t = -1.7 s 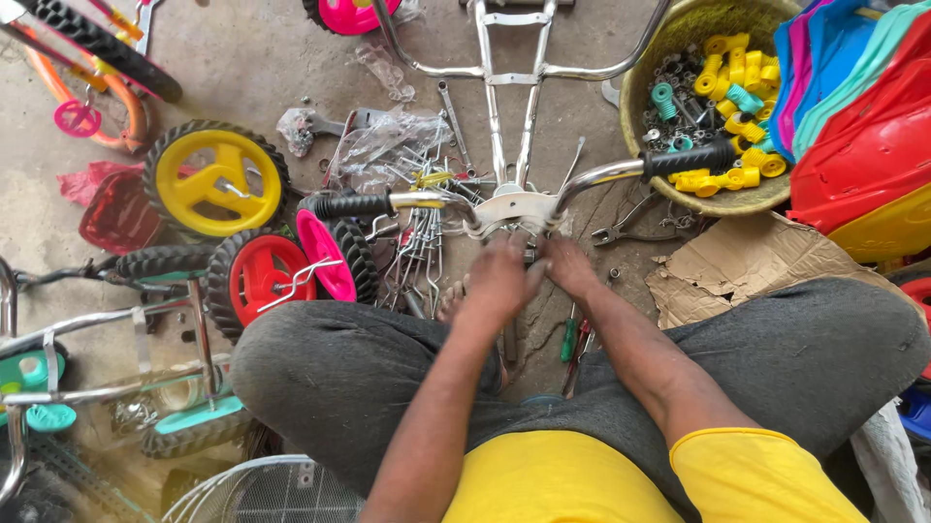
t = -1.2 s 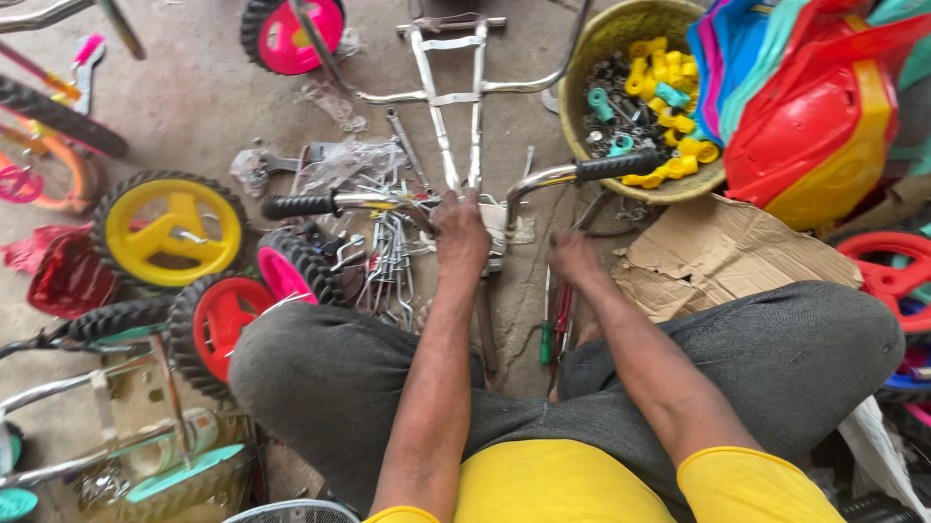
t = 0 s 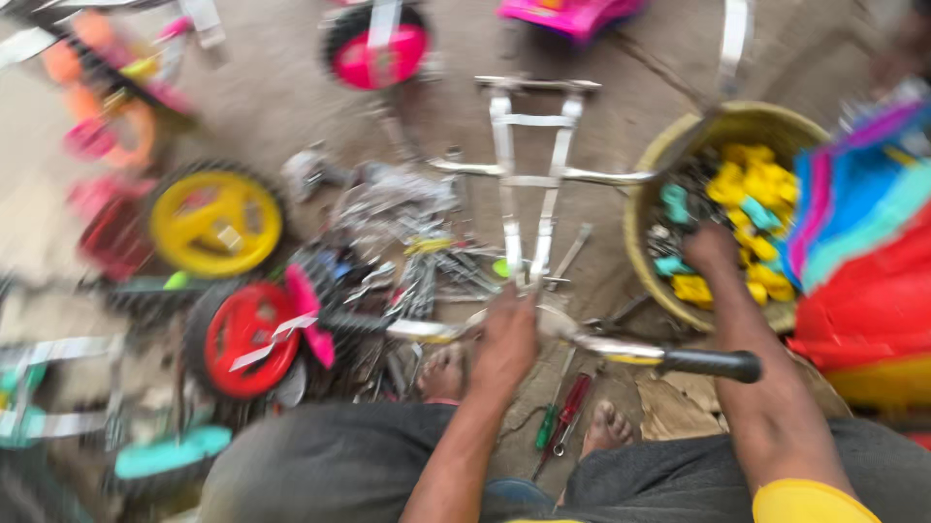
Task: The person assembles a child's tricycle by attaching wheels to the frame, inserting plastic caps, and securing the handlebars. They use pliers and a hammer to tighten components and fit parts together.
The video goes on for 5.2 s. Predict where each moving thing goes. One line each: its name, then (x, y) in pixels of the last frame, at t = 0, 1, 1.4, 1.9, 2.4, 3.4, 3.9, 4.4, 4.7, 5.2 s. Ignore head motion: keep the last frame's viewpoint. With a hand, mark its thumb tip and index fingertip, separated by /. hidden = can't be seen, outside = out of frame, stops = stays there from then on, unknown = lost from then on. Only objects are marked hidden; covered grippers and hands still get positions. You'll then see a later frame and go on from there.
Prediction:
chrome tricycle frame with handlebars: (529, 302) (535, 322) (525, 318) (529, 324) (533, 323) (525, 310) (498, 307) stops
small metal bolt: hidden hidden (532, 379) (529, 351) (558, 366) hidden hidden hidden hidden hidden
left hand: (522, 316)/(533, 282) (517, 355)/(495, 311) (516, 343)/(515, 303) (514, 341)/(521, 310) (520, 342)/(519, 307) (495, 335)/(512, 337) (479, 310)/(481, 304) (483, 310)/(486, 306) (489, 308)/(493, 308) (482, 306)/(485, 302)
right hand: (688, 236)/(695, 234) outside (541, 385)/(535, 370) (539, 363)/(535, 348) (581, 379)/(573, 354) (561, 277)/(562, 275) (511, 272)/(522, 265) (515, 276)/(528, 275) (516, 276)/(530, 275) (541, 288)/(535, 276)

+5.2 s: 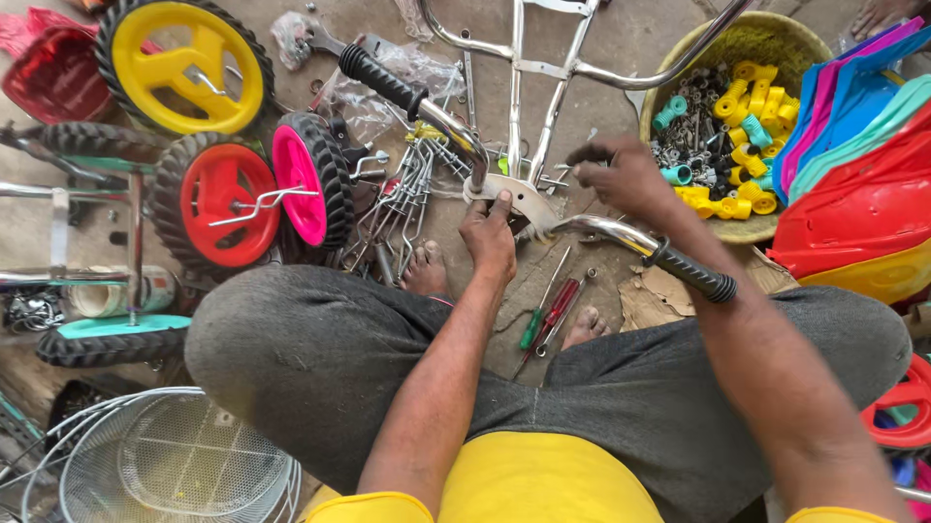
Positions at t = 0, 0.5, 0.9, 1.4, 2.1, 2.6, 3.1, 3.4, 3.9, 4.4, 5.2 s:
chrome tricycle frame with handlebars: (519, 198) (519, 199) (518, 190) (519, 183) (508, 181) (507, 190) (517, 194) (522, 194) (522, 190) (520, 193) (519, 204)
hammer with brown handle: (495, 300) (495, 300) (495, 300) (495, 300) (480, 291) (572, 312) (617, 166) (604, 170) (600, 173) (590, 167) (593, 183)
left hand: (504, 196)/(507, 192) (510, 200)/(511, 197) (514, 198)/(517, 199) (522, 201)/(524, 195) (522, 206)/(505, 185) (526, 199)/(520, 178) (528, 204)/(529, 187) (530, 206)/(530, 191) (532, 207)/(534, 193) (533, 209)/(530, 189) (514, 222)/(501, 225)
right hand: (577, 175)/(569, 165) (540, 189)/(538, 183) (534, 198)/(538, 198) (529, 204)/(527, 194) (486, 267)/(489, 249) (586, 323)/(585, 306) (622, 197)/(629, 179) (601, 179)/(618, 179) (601, 174)/(611, 175) (596, 175)/(605, 173) (600, 181)/(615, 190)

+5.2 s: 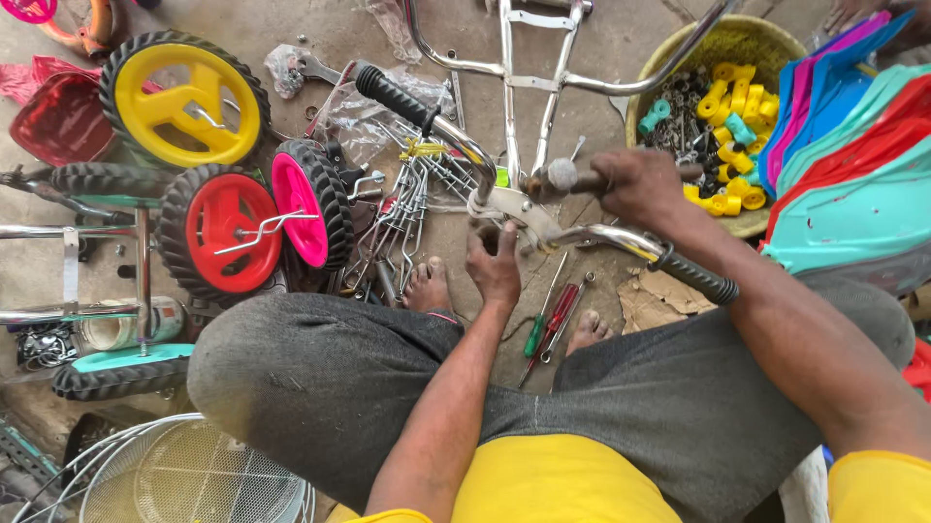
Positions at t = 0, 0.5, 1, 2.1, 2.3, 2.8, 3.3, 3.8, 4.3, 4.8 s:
chrome tricycle frame with handlebars: (515, 206) (499, 212) (502, 214) (510, 208) (512, 208) (511, 209) (505, 207) (520, 125) (611, 117) (617, 117)
hammer with brown handle: (585, 179) (526, 181) (479, 189) (490, 174) (526, 167) (559, 158) (596, 190) (614, 335) stops
left hand: (511, 224)/(499, 228) (462, 213)/(478, 197) (429, 224)/(467, 188) (447, 205)/(471, 178) (448, 200)/(472, 178) (454, 201)/(481, 181) (441, 199)/(470, 179) (431, 131)/(512, 114) (532, 103)/(567, 145) (513, 142)/(524, 137)
right hand: (591, 176)/(606, 184) (541, 185)/(556, 173) (499, 197)/(512, 184) (515, 185)/(521, 162) (564, 160)/(563, 147) (561, 180)/(571, 164) (606, 225)/(627, 214) (655, 150)/(648, 117) (736, 16)/outside outside/(612, 4)

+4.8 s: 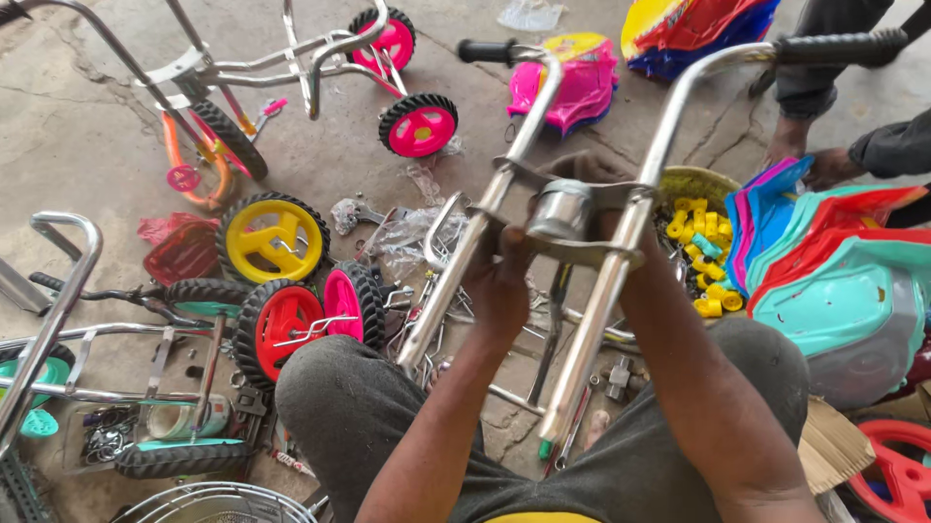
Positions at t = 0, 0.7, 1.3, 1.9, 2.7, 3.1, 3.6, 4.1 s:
chrome tricycle frame with handlebars: (560, 218) (542, 245) (615, 226) (653, 226) (651, 214) (648, 218) (627, 198) (633, 206)
left hand: (508, 232)/(517, 235) (499, 228)/(497, 219) (576, 183)/(568, 174) (623, 182)/(587, 146) (616, 179)/(607, 157) (621, 187)/(587, 160) (593, 165)/(569, 146) (601, 168)/(569, 146)
right hand: (577, 161)/(547, 169) (569, 213)/(548, 213) (649, 197)/(617, 188) (647, 200)/(621, 185) (599, 196)/(580, 185) (602, 190)/(584, 180) (625, 173)/(600, 163) (616, 158)/(595, 152)

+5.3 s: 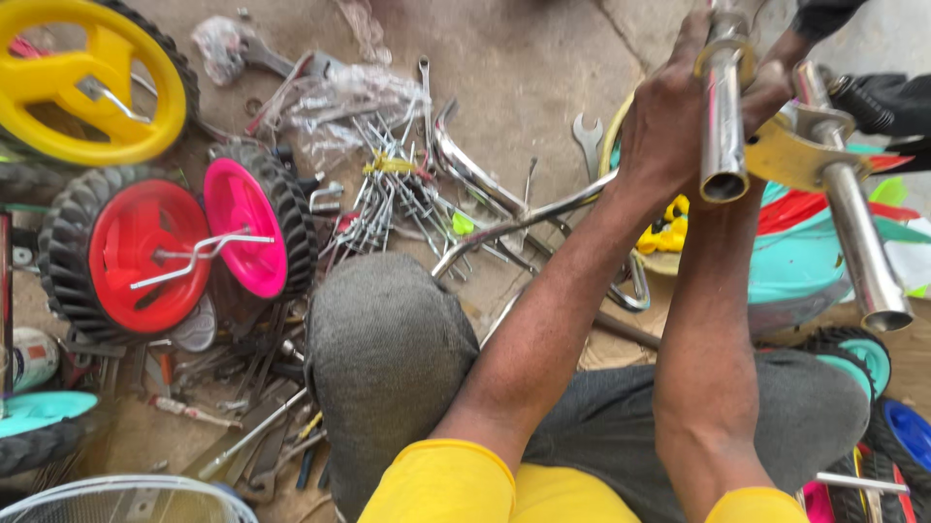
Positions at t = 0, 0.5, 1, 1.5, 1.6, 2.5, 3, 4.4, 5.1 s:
chrome tricycle frame with handlebars: (783, 142) (778, 134) (740, 148) (689, 126) (681, 110) (668, 109) (631, 127) (705, 126) (672, 138)
left hand: (775, 88)/(701, 14) (779, 77)/(692, 9) (741, 98)/(730, 89) (675, 70)/(658, 50) (680, 59)/(679, 45) (660, 66)/(653, 58) (661, 66)/(645, 35) (732, 56)/(710, 40) (695, 77)/(687, 38)
right hand: (759, 65)/(727, 47) (724, 159)/(715, 127) (616, 277)/(615, 267) (569, 269)/(567, 242) (570, 276)/(566, 249) (646, 190)/(641, 179) (657, 129)/(646, 124) (704, 138)/(694, 127) (700, 156)/(689, 144)

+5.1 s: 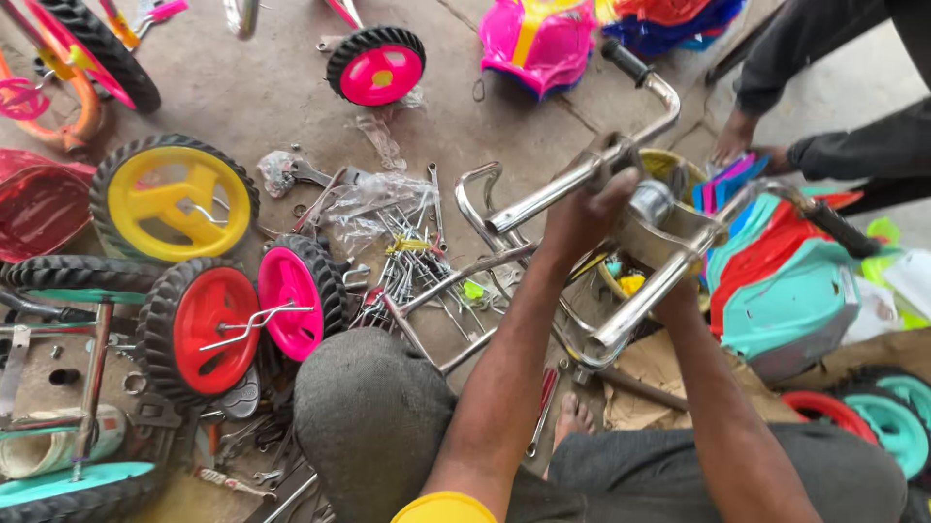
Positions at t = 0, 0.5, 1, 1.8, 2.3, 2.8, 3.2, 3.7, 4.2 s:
chrome tricycle frame with handlebars: (646, 215) (645, 196) (628, 218) (614, 242) (636, 236) (547, 181) (505, 156) (612, 205) (627, 201)
metal pliers: hidden hidden (690, 203) (660, 264) (645, 296) (665, 282) (612, 290) (675, 300) (653, 309)
left hand: (638, 168)/(628, 139) (624, 163)/(610, 120) (621, 170)/(609, 130) (620, 194)/(611, 162) (631, 174)/(619, 189) (508, 126)/(516, 118) (472, 132)/(470, 122) (589, 206)/(579, 193) (614, 210)/(589, 159)
right hand: (684, 227)/(673, 217) (680, 222)/(668, 212) (673, 233)/(661, 222) (632, 268)/(635, 258) (629, 283)/(630, 284) (649, 288)/(649, 293) (598, 293)/(606, 300) (673, 243)/(646, 243) (661, 250)/(654, 239)

